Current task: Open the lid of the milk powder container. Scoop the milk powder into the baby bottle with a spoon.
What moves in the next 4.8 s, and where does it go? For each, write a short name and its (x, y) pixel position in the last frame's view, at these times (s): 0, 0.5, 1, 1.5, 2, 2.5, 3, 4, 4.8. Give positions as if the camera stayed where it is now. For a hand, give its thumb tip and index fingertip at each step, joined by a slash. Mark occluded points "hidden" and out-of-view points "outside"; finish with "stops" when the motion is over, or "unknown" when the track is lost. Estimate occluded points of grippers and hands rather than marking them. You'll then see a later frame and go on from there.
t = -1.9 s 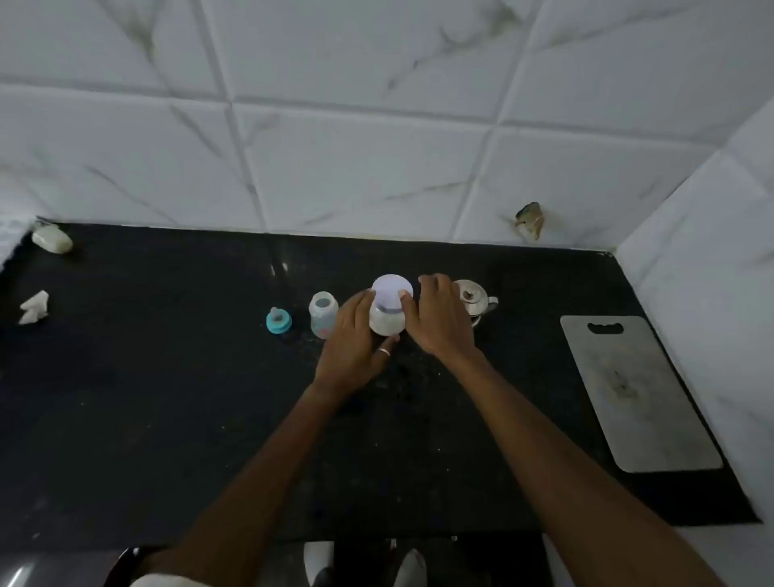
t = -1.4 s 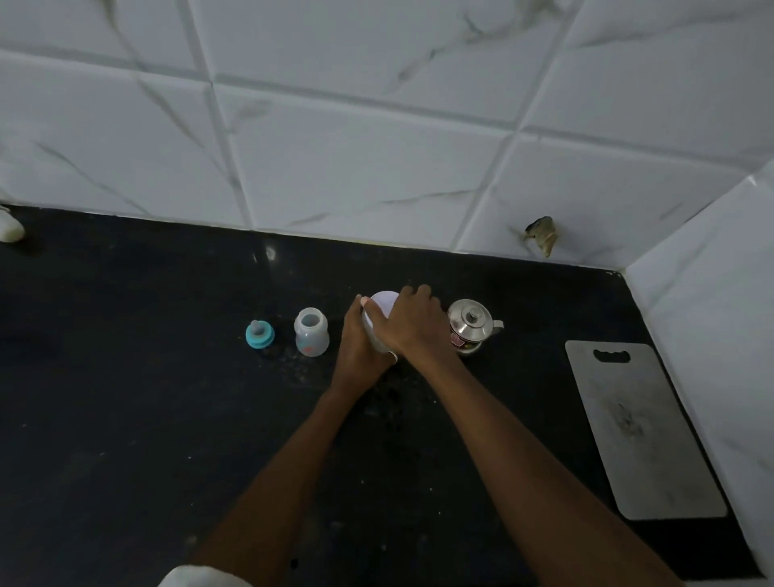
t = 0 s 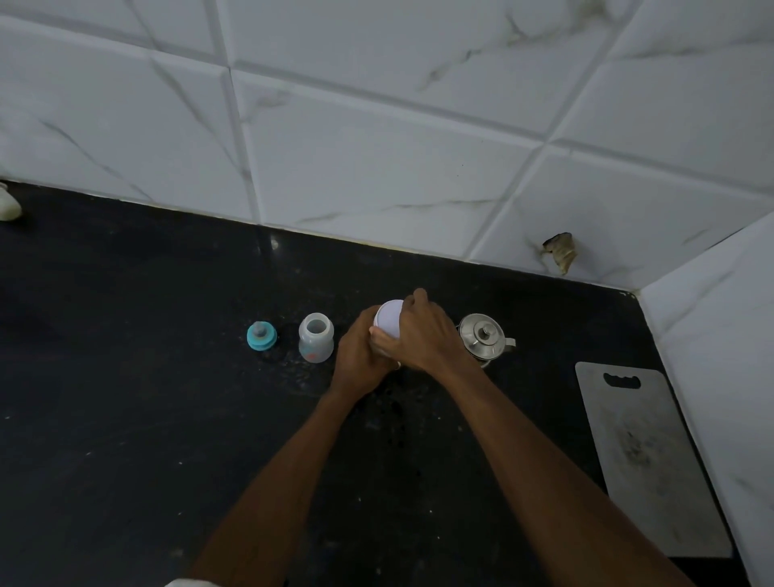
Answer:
round lavender jar lid: (393, 318) (393, 323) (392, 320) (392, 316) (392, 320) (391, 322) (423, 307) (458, 449) (474, 491)
clear milk powder jar: (388, 343) (384, 346) (384, 344) (382, 342) (385, 344) (383, 340) (388, 316) (409, 331) (427, 327)
pale green measuring scoop: hidden hidden hidden hidden hidden hidden hidden (426, 317) (444, 315)
left hand: (399, 355)/(387, 312) (394, 361)/(387, 309) (400, 357)/(386, 315) (393, 353)/(390, 334) (403, 358)/(389, 313) (400, 362)/(390, 313) (415, 354)/(403, 303) (430, 367)/(411, 299) (450, 367)/(443, 300)
right hand: (372, 327)/(408, 304) (383, 344)/(392, 299) (373, 331)/(399, 288) (371, 313)/(408, 308) (378, 334)/(394, 290) (381, 342)/(396, 297) (421, 337)/(422, 268) (430, 448)/(459, 408) (482, 311)/(484, 286)

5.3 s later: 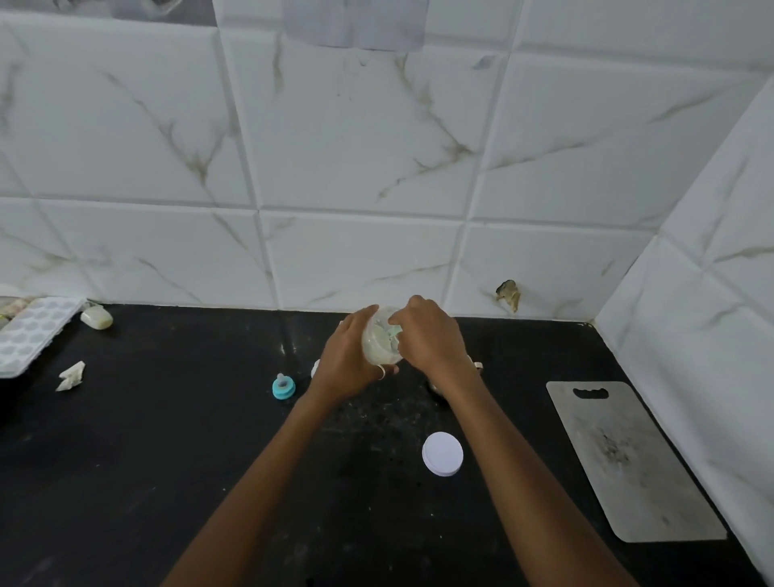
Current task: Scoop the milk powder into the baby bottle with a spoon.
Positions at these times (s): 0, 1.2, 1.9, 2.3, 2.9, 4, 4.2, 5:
clear milk powder jar: (382, 338) (379, 339) (374, 338) (373, 340) (382, 347) (376, 350) (376, 349) (384, 357)
pale green measuring scoop: hidden hidden (380, 333) (386, 333) hidden (382, 353) (381, 350) (406, 341)
left hand: (398, 370)/(374, 309) (385, 362)/(364, 306) (385, 368)/(353, 310) (385, 369)/(355, 313) (388, 376)/(373, 316) (384, 377)/(365, 319) (388, 378)/(361, 321) (400, 383)/(366, 335)
right hand: (402, 327)/(390, 311) (385, 350)/(385, 343) (405, 334)/(402, 329) (414, 334)/(413, 329) (390, 337)/(386, 337) (385, 353)/(379, 346) (391, 347)/(391, 340) (431, 344)/(431, 338)

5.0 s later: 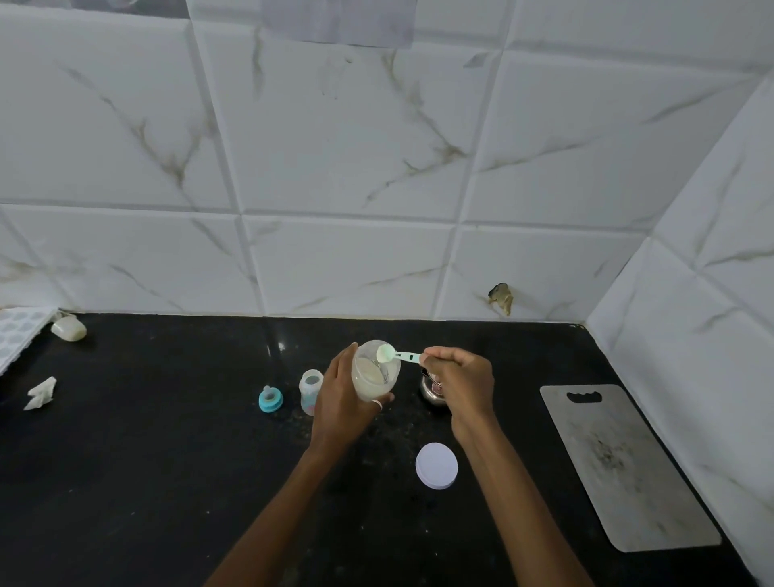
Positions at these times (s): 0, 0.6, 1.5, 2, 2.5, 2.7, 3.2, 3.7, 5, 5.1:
clear milk powder jar: (375, 370) (385, 379) (382, 387) stops
pale green measuring scoop: (398, 355) (407, 356) (382, 349) (376, 360) (363, 292) (364, 266) (353, 265) (343, 261) (335, 262) (335, 263)
clear baby bottle: (311, 392) (311, 392) (311, 392) (313, 388) (324, 322) (328, 297) (333, 288) stops
left hand: (392, 397)/(356, 346) (403, 401)/(378, 361) (338, 387)/(287, 355) (331, 404)/(313, 379) (345, 338)/(322, 307) (349, 315)/(321, 278) (354, 303)/(321, 265) stops
right hand: (425, 358)/(424, 351) (430, 363)/(432, 354) (405, 356)/(405, 350) (398, 367)/(400, 360) (392, 304)/(393, 296) (396, 273)/(396, 266) (380, 259)/(374, 255) (382, 270)/(363, 264) (378, 276)/(358, 273) (379, 277)/(359, 273)

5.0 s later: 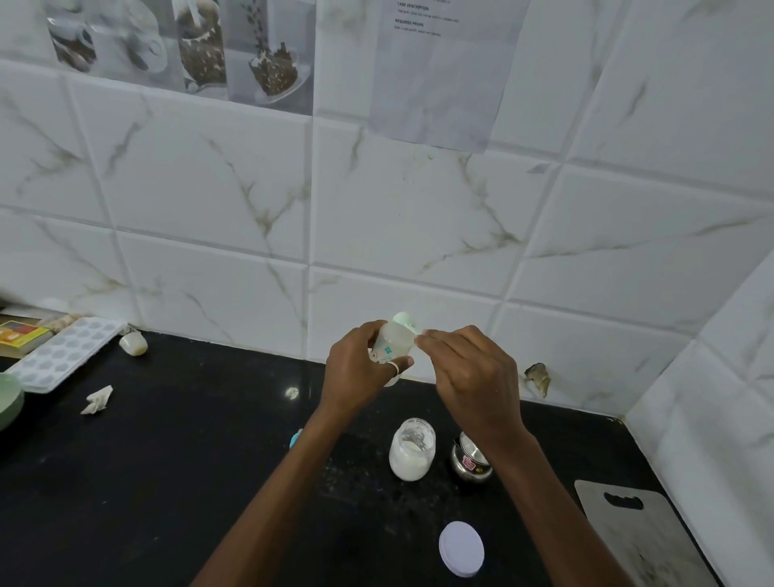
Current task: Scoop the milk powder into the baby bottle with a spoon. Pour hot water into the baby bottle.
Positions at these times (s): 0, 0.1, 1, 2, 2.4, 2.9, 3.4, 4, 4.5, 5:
pale green measuring scoop: (408, 323) (407, 324) (425, 321) (465, 403) (428, 425) hidden hidden hidden hidden hidden
clear baby bottle: (392, 345) (393, 344) (398, 345) (405, 408) (383, 400) (369, 409) (389, 396) (453, 395) (449, 409) (441, 415)
left hand: (412, 357)/(388, 324) (412, 359)/(388, 325) (415, 362)/(392, 327) (422, 425)/(396, 390) (400, 417)/(379, 388) (382, 427)/(370, 395) (402, 416)/(390, 385) (466, 413)/(447, 381) (461, 427)/(440, 394) (453, 433)/(432, 397)
right hand: (445, 342)/(425, 336) (445, 342)/(426, 335) (455, 333)/(452, 322) (489, 406)/(490, 401) (444, 415)/(438, 411) (423, 436)/(413, 436) (437, 419)/(438, 410) (529, 413)/(522, 419) (497, 437)/(504, 463) (493, 430)/(494, 455)

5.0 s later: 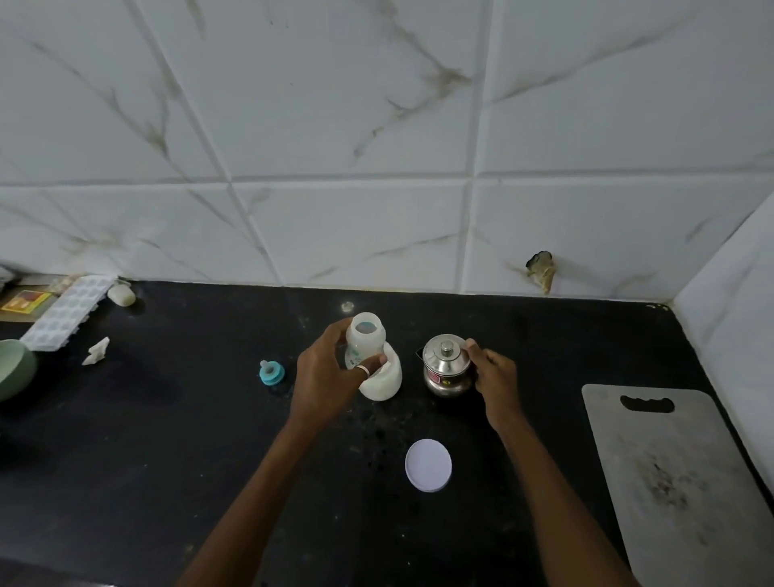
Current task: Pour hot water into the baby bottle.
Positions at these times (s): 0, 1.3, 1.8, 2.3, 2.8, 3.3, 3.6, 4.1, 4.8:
clear baby bottle: (365, 341) (229, 159) (245, 168) (240, 171) (252, 189) (260, 206) (264, 216) (266, 221) (270, 225)
small steel kettle: (446, 366) (250, 59) (227, 39) (226, 20) (255, 52) (258, 57) stops
left hand: (382, 361)/(359, 321) (251, 167)/(215, 119) (268, 179)/(234, 130) (264, 183)/(228, 138) (274, 202)/(241, 159) (281, 218)/(250, 177) (283, 224)/(252, 185) (286, 229)/(254, 189) (288, 238)/(257, 198)
right hand: (465, 343)/(467, 370) outside outside outside outside outside outside outside outside

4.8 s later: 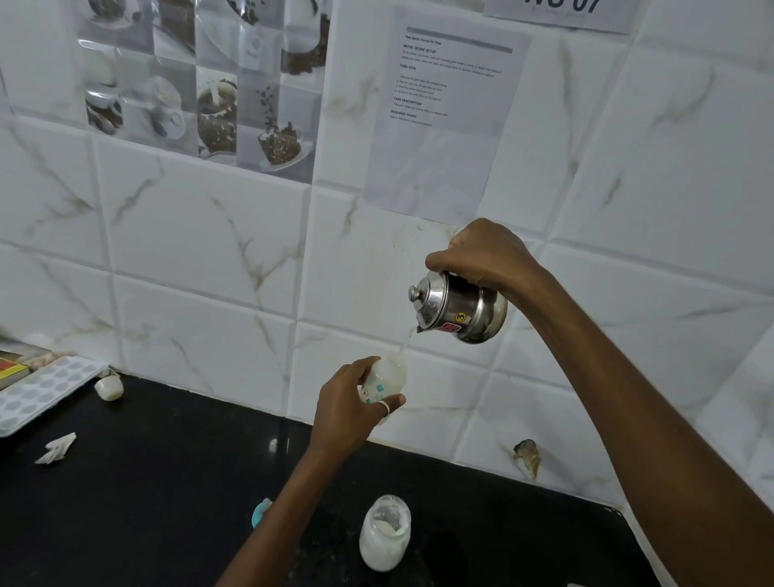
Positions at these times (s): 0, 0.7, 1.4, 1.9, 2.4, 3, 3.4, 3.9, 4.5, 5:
clear baby bottle: (385, 381) (386, 381) (384, 381) (383, 381) (382, 382) (382, 382) (381, 382) (380, 381) (384, 375) (402, 385)
small steel kettle: (460, 306) (458, 303) (450, 308) (443, 313) (438, 318) (431, 326) (424, 333) (421, 333) (443, 341) (487, 394)
left hand: (401, 396)/(377, 358) (402, 395)/(377, 357) (401, 395)/(376, 356) (400, 396)/(374, 357) (399, 397)/(373, 358) (400, 398)/(374, 359) (399, 397)/(374, 359) (396, 397)/(372, 360) (402, 388)/(379, 354) (419, 397)/(395, 363)
right hand: (437, 267)/(465, 264) (433, 265)/(458, 261) (424, 272)/(457, 262) (416, 279)/(447, 268) (410, 285)/(442, 272) (399, 297)/(424, 285) (392, 303)/(416, 293) (387, 302)/(411, 293) (452, 300)/(464, 306) (518, 373)/(526, 389)

